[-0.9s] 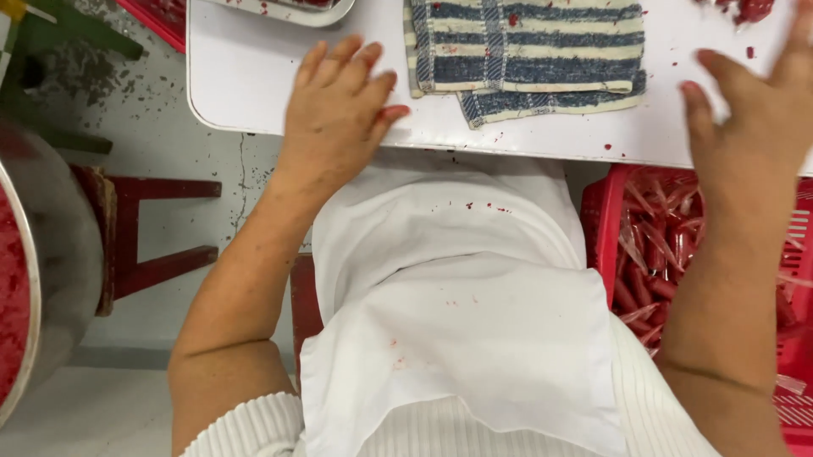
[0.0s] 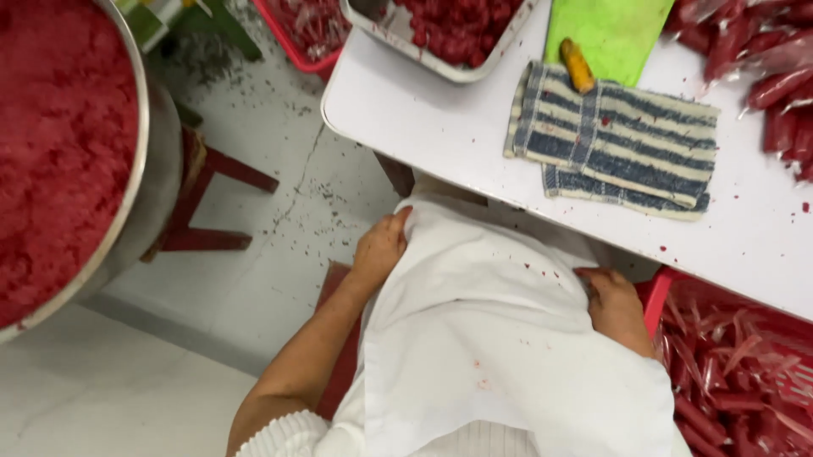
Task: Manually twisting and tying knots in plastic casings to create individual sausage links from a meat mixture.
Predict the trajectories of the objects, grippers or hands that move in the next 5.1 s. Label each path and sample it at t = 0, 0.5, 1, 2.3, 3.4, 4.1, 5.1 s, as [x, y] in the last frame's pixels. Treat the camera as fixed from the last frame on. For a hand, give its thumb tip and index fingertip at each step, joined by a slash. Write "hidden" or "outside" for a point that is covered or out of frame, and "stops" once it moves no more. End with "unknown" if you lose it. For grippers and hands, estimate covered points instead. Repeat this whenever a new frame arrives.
left hand: [402, 234]/[408, 208] [330, 166]/[330, 154] [358, 237]/[359, 231] [387, 261]/[378, 266] [401, 286]/[404, 273] [385, 289]/[374, 304] [382, 259]/[377, 268]
right hand: [594, 292]/[578, 270] [601, 318]/[602, 295] [620, 302]/[599, 276] [585, 258]/[581, 230] [437, 214]/[436, 212] [449, 204]/[447, 206] [449, 197]/[443, 197]

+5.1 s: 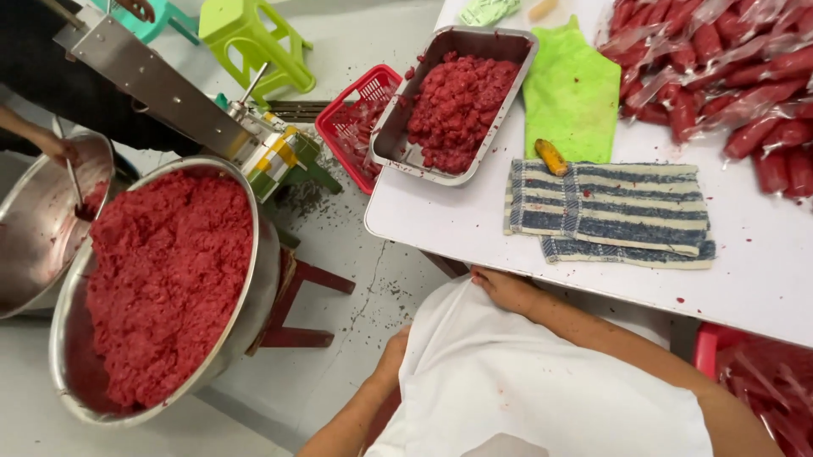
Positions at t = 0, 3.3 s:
left hand: [421, 340]/[421, 350] [419, 397]/[424, 376]

